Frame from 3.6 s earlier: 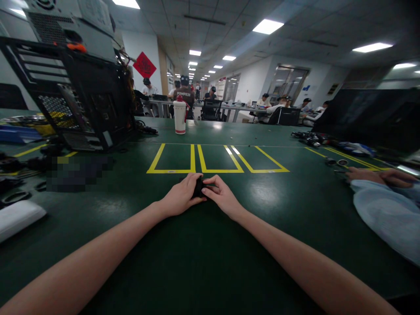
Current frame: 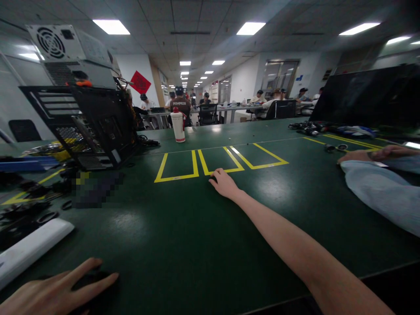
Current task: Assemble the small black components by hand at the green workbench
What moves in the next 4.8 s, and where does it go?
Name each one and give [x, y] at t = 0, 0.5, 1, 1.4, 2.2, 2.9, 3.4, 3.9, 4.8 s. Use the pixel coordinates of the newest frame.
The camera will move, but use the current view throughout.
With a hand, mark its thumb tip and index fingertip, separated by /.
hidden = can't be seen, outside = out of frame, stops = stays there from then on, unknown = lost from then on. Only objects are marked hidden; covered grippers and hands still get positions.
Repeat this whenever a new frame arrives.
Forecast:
small black plastic housing: [89, 282] [112, 256] [132, 234] [201, 180] [204, 189] stops
right hand: [211, 180]/[211, 177] [210, 181]/[211, 177] [208, 181]/[207, 178] [209, 175]/[207, 176] [208, 193]/[205, 185] [209, 194]/[205, 185] [208, 187]/[205, 182] stops

